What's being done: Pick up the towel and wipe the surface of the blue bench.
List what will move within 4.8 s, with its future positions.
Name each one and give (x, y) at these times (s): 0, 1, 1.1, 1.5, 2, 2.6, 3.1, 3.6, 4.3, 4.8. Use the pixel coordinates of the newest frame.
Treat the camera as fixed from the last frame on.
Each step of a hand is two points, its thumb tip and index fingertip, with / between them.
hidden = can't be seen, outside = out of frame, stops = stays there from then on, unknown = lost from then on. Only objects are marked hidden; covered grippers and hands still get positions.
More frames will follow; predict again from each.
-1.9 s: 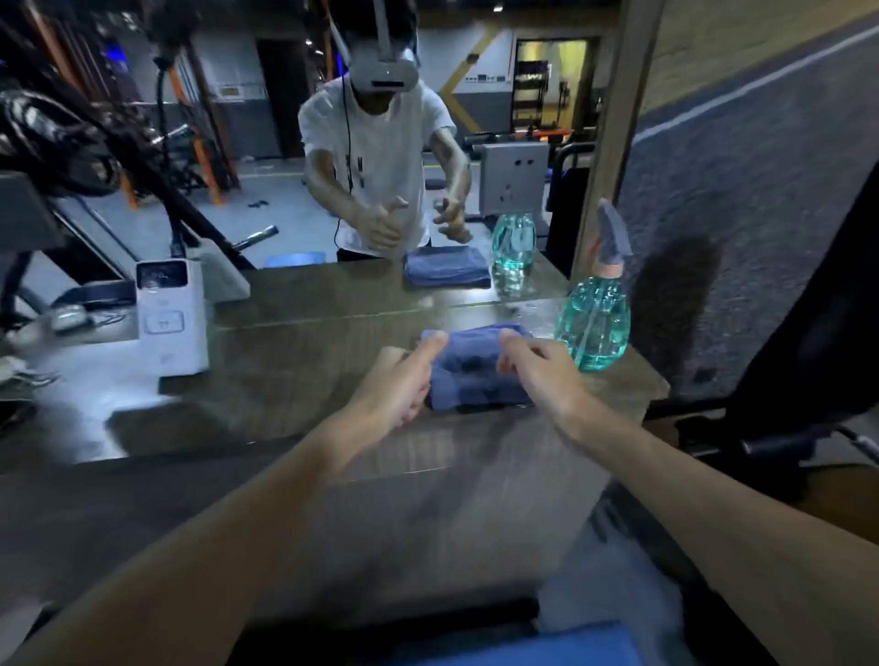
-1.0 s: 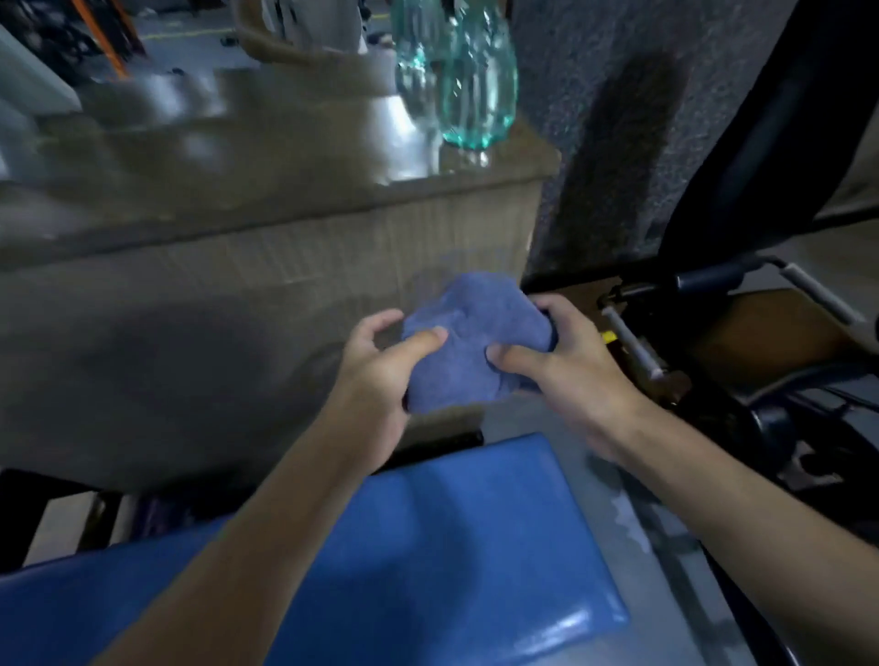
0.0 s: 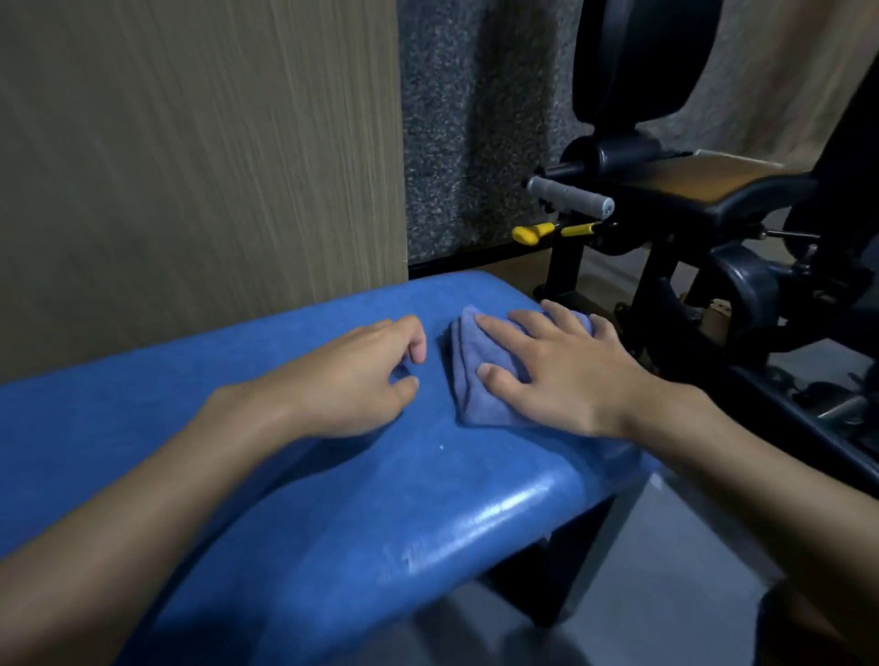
folded purple-blue towel: (515, 368) (597, 376) (595, 376) (571, 397) (558, 427) (519, 439) (553, 351) (526, 377) (484, 395) (448, 410)
left hand: (420, 382)/(420, 367) (467, 434)/(460, 390) (472, 443)/(461, 395) (445, 432)/(443, 369) (435, 429)/(438, 371) (408, 411)/(417, 361) (398, 413)/(412, 362) (388, 401)/(405, 360) (362, 396)/(376, 360) (342, 399)/(359, 358)
right hand: (487, 364)/(482, 311) (550, 360)/(551, 327) (550, 349)/(557, 322) (521, 440)/(496, 369) (513, 479)/(470, 400) (468, 524)/(436, 422) (495, 336)/(505, 308) (465, 391)/(459, 343) (432, 421)/(419, 358) (405, 485)/(385, 398)

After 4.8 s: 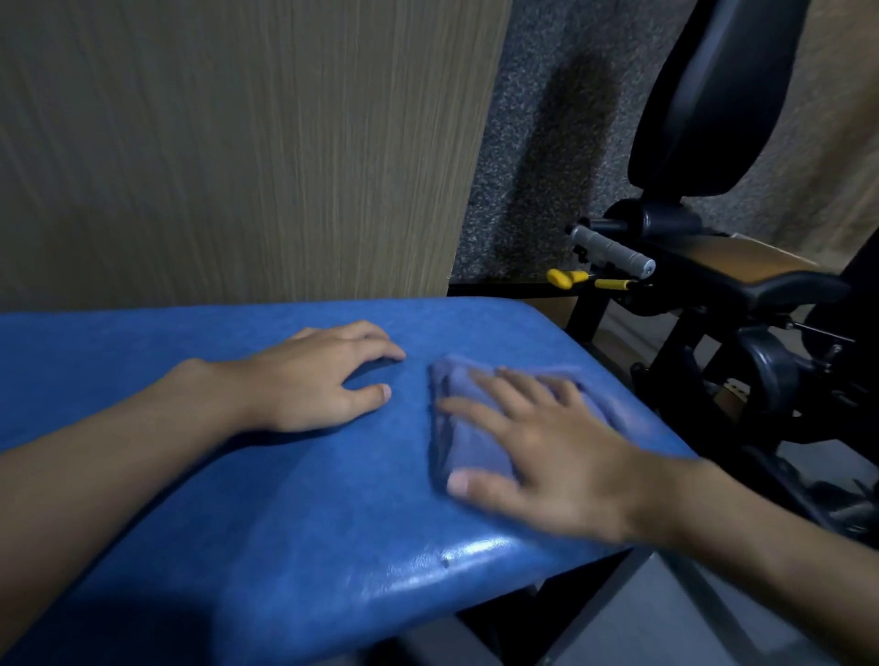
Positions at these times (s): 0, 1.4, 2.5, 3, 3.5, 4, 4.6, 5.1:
folded purple-blue towel: (505, 423) (526, 326) (488, 335) (440, 365) (444, 355) (457, 325) (328, 483) (456, 317)
left hand: (395, 392)/(407, 357) (358, 390)/(376, 355) (323, 390)/(349, 354) (303, 382)/(326, 348) (308, 383)/(325, 351) (278, 373)/(302, 344) (249, 380)/(274, 349) (219, 397)/(250, 360)
right hand: (457, 487)/(437, 399) (480, 310)/(506, 290) (428, 342)/(448, 303) (391, 375)/(391, 329) (385, 370)/(395, 321) (404, 314)/(418, 292) (268, 595)/(238, 469) (396, 304)/(422, 282)

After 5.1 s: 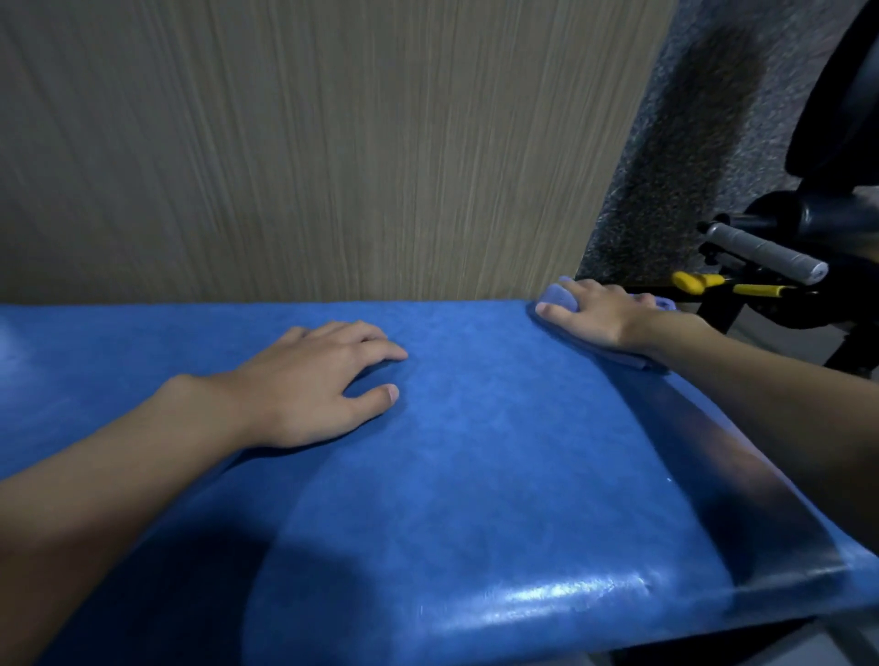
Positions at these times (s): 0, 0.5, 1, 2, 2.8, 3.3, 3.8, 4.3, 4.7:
folded purple-blue towel: (597, 321) (473, 487) (555, 329) (546, 326) (531, 323) (369, 503) (525, 321) (313, 513) (371, 498)
left hand: (398, 388)/(410, 354) (375, 379)/(390, 350) (348, 389)/(369, 352) (308, 397)/(333, 357) (278, 394)/(305, 359) (263, 394)/(286, 362) (249, 396)/(284, 358) (215, 381)/(241, 358) (487, 616)/(486, 455)
right hand: (537, 306)/(556, 284) (444, 583)/(390, 460) (491, 321)/(509, 292) (482, 318)/(501, 291) (472, 309)/(485, 288) (302, 620)/(268, 484) (463, 306)/(485, 283) (194, 641)/(191, 488) (522, 367)/(508, 359)

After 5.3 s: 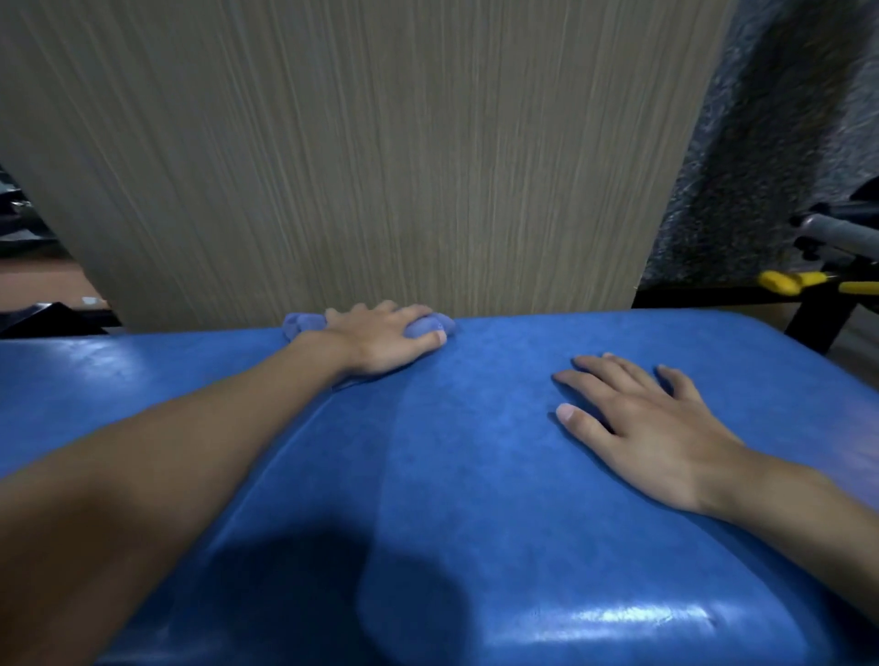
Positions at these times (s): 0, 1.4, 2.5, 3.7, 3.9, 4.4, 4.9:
folded purple-blue towel: (368, 336) (428, 410) (314, 352) (292, 383) (320, 524) (256, 365) (277, 580)
left hand: (440, 332)/(435, 317) (481, 447)/(500, 387) (365, 340)/(377, 324) (348, 383)/(368, 358) (372, 613)/(435, 498) (308, 356)/(328, 334) outside/(407, 560)
right hand: (566, 401)/(550, 371) (541, 407)/(525, 378) (495, 429)/(489, 388) (464, 442)/(458, 397) (465, 436)/(461, 397) (422, 466)/(420, 409) (423, 458)/(420, 410)

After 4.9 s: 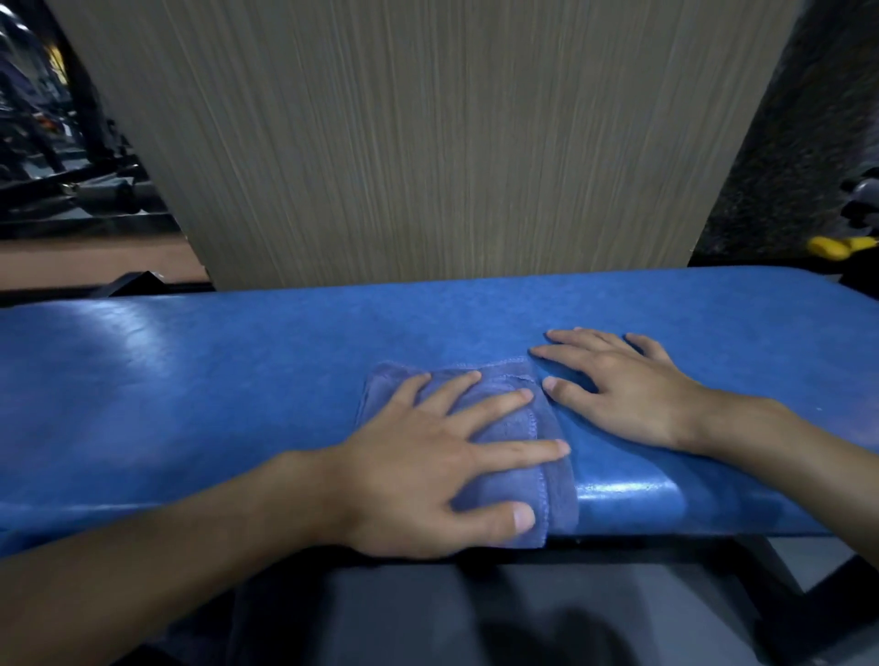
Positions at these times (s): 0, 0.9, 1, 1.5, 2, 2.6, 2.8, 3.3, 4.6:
folded purple-blue towel: (467, 446) (367, 357) (382, 417) (328, 321) (341, 420) (287, 311) (309, 356) (307, 343) (254, 315)
left hand: (520, 513)/(561, 436) (408, 381)/(438, 342) (419, 474)/(468, 404) (363, 312)/(382, 297) (377, 473)/(425, 401) (332, 299)/(343, 288) (343, 374)/(378, 341) (336, 344)/(365, 318) (297, 306)/(311, 293)
right hand: (544, 376)/(529, 343) (505, 378)/(486, 344) (506, 377)/(491, 344) (465, 381)/(455, 346) (469, 366)/(453, 341) (413, 374)/(411, 342) (421, 370)/(409, 344) (388, 380)/(392, 345) (362, 385)/(365, 347)

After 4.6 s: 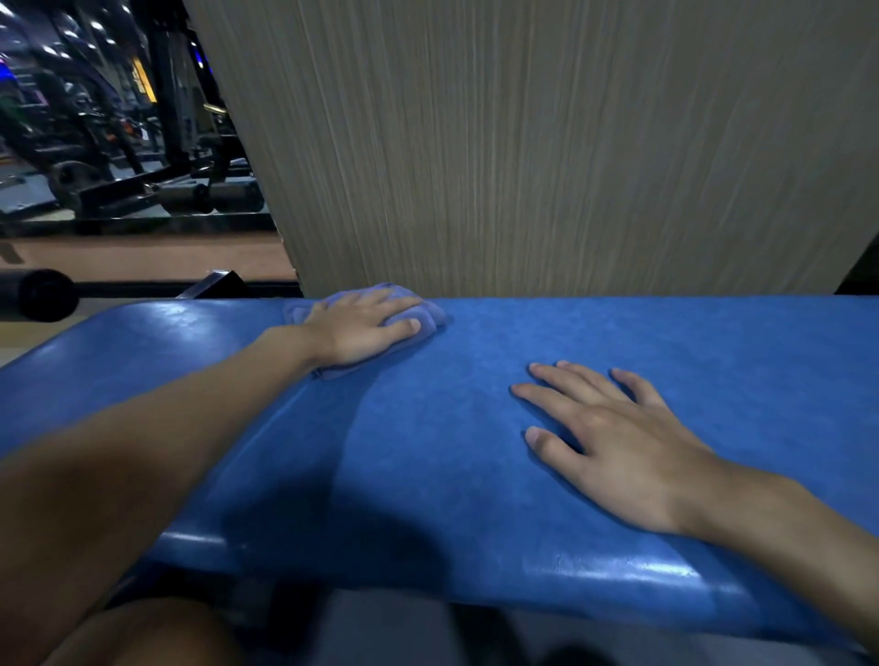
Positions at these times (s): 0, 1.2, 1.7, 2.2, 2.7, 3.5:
folded purple-blue towel: (368, 327) (333, 458) (286, 334) (280, 452) (240, 334) (228, 392)
left hand: (418, 321)/(422, 305) (377, 510)/(420, 426) (321, 327)/(339, 312) (315, 505)/(366, 416) (273, 327)/(292, 313) (250, 410)/(297, 361)
right hand: (538, 426)/(509, 373) (468, 423)/(459, 381) (382, 418)/(396, 367) (400, 406)/(393, 372) (336, 394)/(351, 358) (308, 374)/(312, 339)

